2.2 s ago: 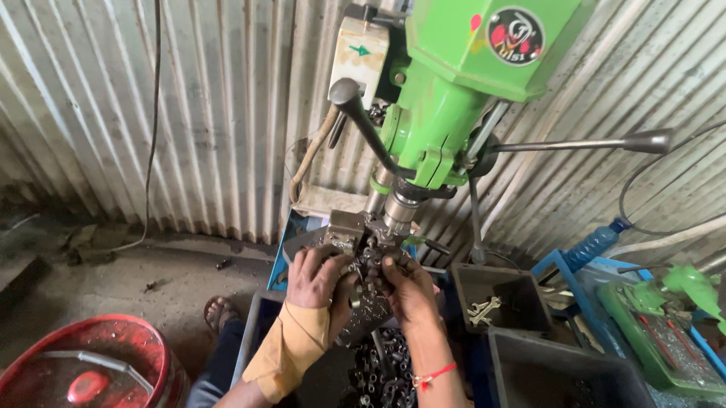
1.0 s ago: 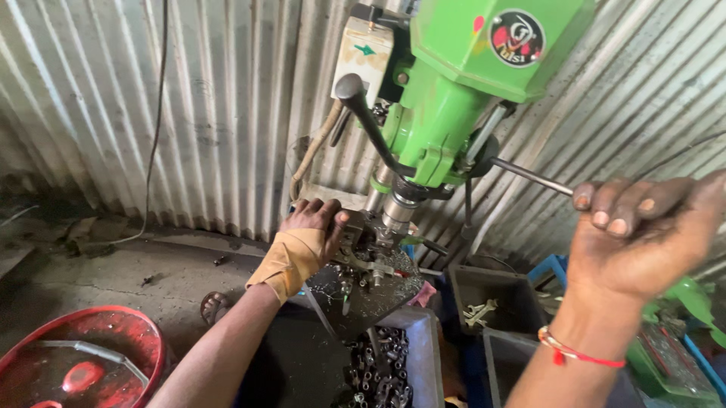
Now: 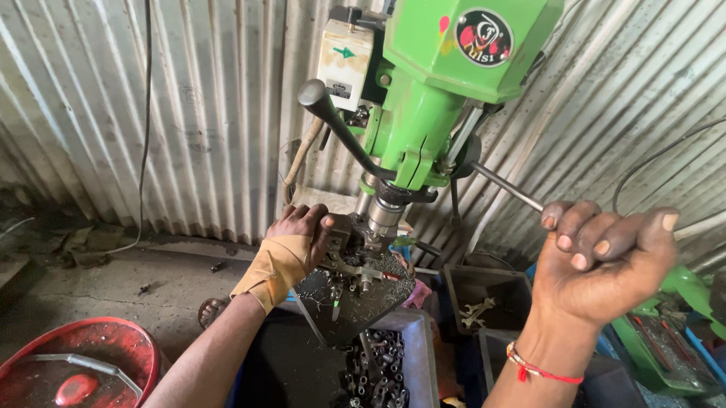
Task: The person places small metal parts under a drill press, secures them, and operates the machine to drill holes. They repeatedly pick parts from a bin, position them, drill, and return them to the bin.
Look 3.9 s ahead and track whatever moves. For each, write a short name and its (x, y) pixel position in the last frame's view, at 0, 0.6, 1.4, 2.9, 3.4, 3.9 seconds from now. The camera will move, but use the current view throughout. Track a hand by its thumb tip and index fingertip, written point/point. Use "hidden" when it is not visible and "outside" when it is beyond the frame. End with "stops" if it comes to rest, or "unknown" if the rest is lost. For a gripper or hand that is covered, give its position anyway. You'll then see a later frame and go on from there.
drill press feed handle: (531, 203) (528, 208) (520, 215) (556, 156) stops
metal toggle clamp lever: (346, 269) (346, 269) (346, 269) (299, 290) (350, 272) (350, 272)
left hand: (331, 219)/(325, 212) (330, 219)/(325, 211) (329, 221)/(323, 211) (342, 315)/(310, 280) unknown
right hand: (675, 227)/(608, 263) (670, 242)/(599, 275) (654, 260)/(587, 290) (414, 328)/(403, 331) (346, 330)/(342, 324) (377, 276)/(371, 274)

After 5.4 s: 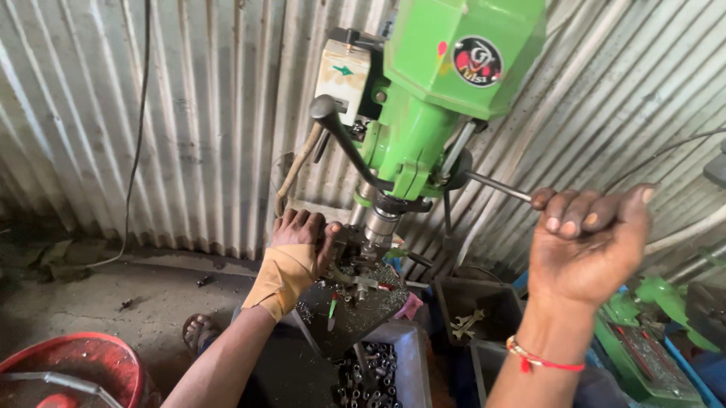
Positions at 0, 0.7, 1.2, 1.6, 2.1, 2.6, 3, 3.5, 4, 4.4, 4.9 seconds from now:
drill press feed handle: (522, 196) (520, 207) (516, 212) (510, 212) (498, 230) (533, 161) stops
metal toggle clamp lever: (344, 279) (344, 279) (344, 279) (344, 279) (344, 279) (345, 275) (312, 288) (329, 281) stops
small dark metal part: hidden hidden hidden hidden hidden (373, 272) (357, 294) (355, 297) (430, 379) hidden hidden
left hand: (335, 227)/(324, 223) (338, 227)/(322, 222) (338, 228)/(323, 224) (338, 227)/(323, 223) (339, 227)/(323, 222) (324, 268)/(306, 269) (268, 301)/(264, 309) (295, 292)/(300, 274) (292, 310)/(303, 288) (318, 381)/(342, 356) (346, 358)/(353, 339)
right hand: (650, 202)/(593, 239) (631, 225)/(578, 264) (626, 236)/(575, 274) (622, 245)/(571, 278) (592, 271)/(548, 294) (383, 266)/(374, 267) (378, 278)/(368, 285) (378, 294)/(364, 295) (454, 367)/(431, 367) (357, 376)/(348, 387) (359, 284)/(369, 269)

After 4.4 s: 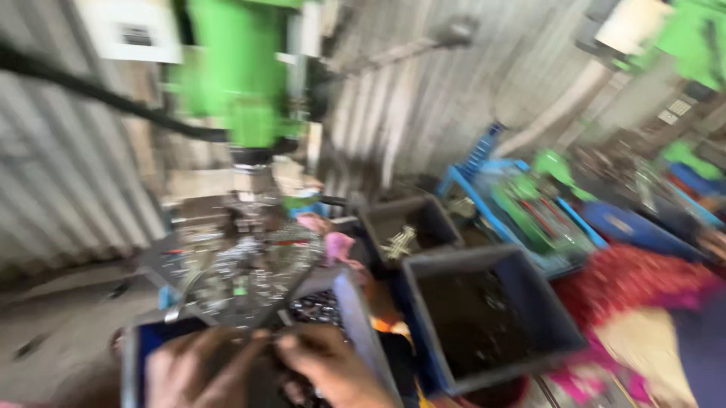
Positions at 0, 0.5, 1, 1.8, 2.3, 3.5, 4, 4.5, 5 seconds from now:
drill press feed handle: (397, 53) (397, 53) (397, 53) (391, 96) (384, 107) (380, 126) (389, 123) (390, 128) (406, 46)
metal toggle clamp lever: (195, 278) (195, 278) (195, 278) (195, 278) (195, 278) (195, 278) (195, 278) (195, 278) (211, 249)
left hand: (238, 366)/(255, 334) (265, 330)/(264, 311) (264, 300)/(253, 285) (198, 193)/(195, 193) (195, 194)/(191, 197) (201, 203)/(198, 204) (194, 192)/(193, 192) (195, 190)/(192, 193) (179, 230)/(171, 229)
right hand: (284, 341)/(280, 354) (268, 245)/(276, 225) (270, 228)/(287, 209) (521, 65)/(462, 118) (496, 91)/(455, 132) (478, 128)/(443, 173) (484, 124)/(447, 165) (478, 132)/(441, 176) (367, 205)/(346, 199)

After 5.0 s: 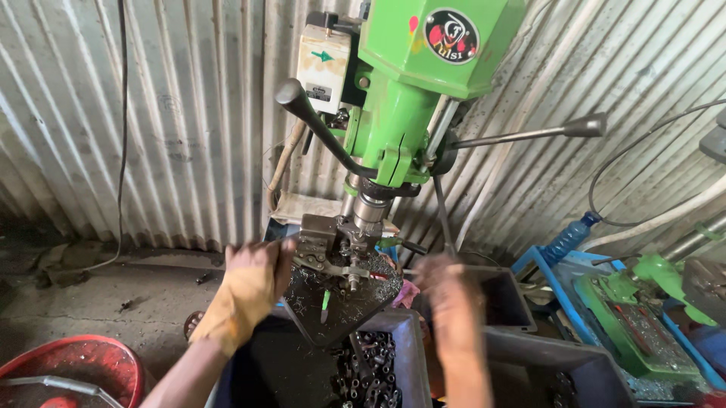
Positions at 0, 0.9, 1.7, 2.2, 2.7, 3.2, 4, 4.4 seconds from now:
drill press feed handle: (528, 135) (528, 135) (528, 135) (528, 135) (528, 135) (528, 135) (506, 180) (505, 186)
metal toggle clamp lever: (323, 266) (292, 279) (294, 277) (297, 274) (300, 271) (333, 268) stops
small dark metal part: hidden hidden (345, 290) (363, 272) (356, 259) hidden hidden hidden
left hand: (292, 244)/(284, 242) (278, 311)/(272, 306) (282, 308)/(276, 302) (288, 303)/(279, 303) (289, 302)/(280, 303) (298, 240)/(287, 226) (317, 221)/(306, 221) (317, 219)/(306, 222)
right hand: (458, 265)/(437, 254) (472, 330)/(443, 319) (341, 299)/(351, 273) (358, 282)/(365, 263) (356, 264)/(362, 254) (502, 206)/(490, 211) (651, 172)/(580, 226) (641, 188)/(576, 241)

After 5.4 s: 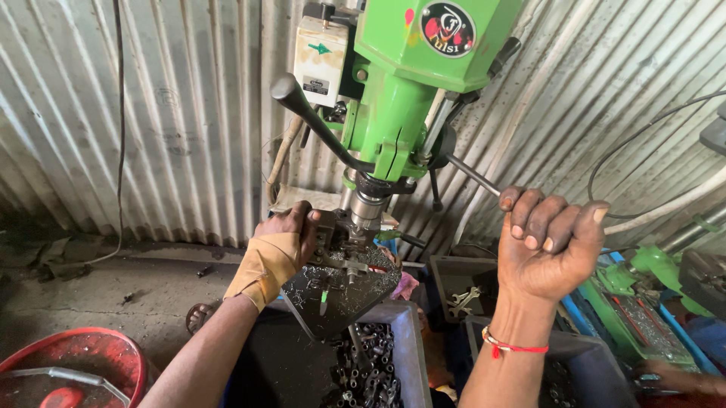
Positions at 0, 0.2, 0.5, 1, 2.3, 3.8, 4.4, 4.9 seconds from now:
drill press feed handle: (495, 189) (495, 192) (491, 194) (527, 131) (527, 131) (506, 171) (502, 183) (497, 187)
left hand: (316, 213)/(307, 213) (316, 214)/(306, 214) (315, 215)/(305, 214) (299, 254)/(286, 257) (338, 355)/(327, 326) (329, 208)/(316, 217) stops
right hand: (612, 211)/(552, 258) (609, 216)/(549, 260) (600, 222)/(544, 265) (440, 259)/(427, 249) (377, 310)/(370, 303) (626, 174)/(571, 212) (614, 196)/(563, 235) (603, 210)/(554, 244)

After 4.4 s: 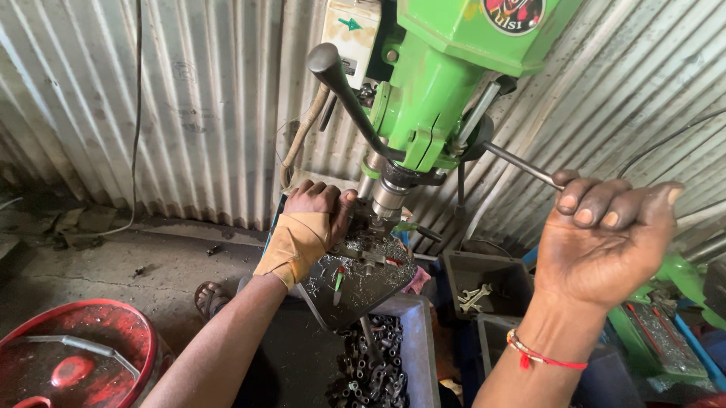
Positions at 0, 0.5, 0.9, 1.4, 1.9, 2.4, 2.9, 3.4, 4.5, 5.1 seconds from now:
drill press feed handle: (544, 179) (541, 183) (534, 187) (534, 191) (519, 209) (570, 136) (570, 136) (570, 136) (570, 136) (539, 165)
metal toggle clamp lever: (353, 254) (353, 254) (353, 254) (353, 254) (353, 254) (308, 264) (300, 271) (309, 265) (342, 252) (342, 252)
left hand: (350, 194)/(336, 204) (351, 193)/(335, 204) (351, 194)/(335, 203) (351, 194)/(335, 206) (351, 195)/(336, 202) (295, 295)/(288, 295) (280, 300)/(274, 294) (292, 301)/(291, 299) (285, 241)/(288, 215) (330, 197)/(320, 206)
right hand: (677, 200)/(611, 240) (662, 215)/(599, 249) (650, 224)/(591, 255) (642, 228)/(586, 259) (603, 253)/(562, 269) (385, 242)/(376, 239) (496, 335)/(467, 320) (365, 275)/(364, 257) (496, 237)/(494, 241) (705, 165)/(632, 208)

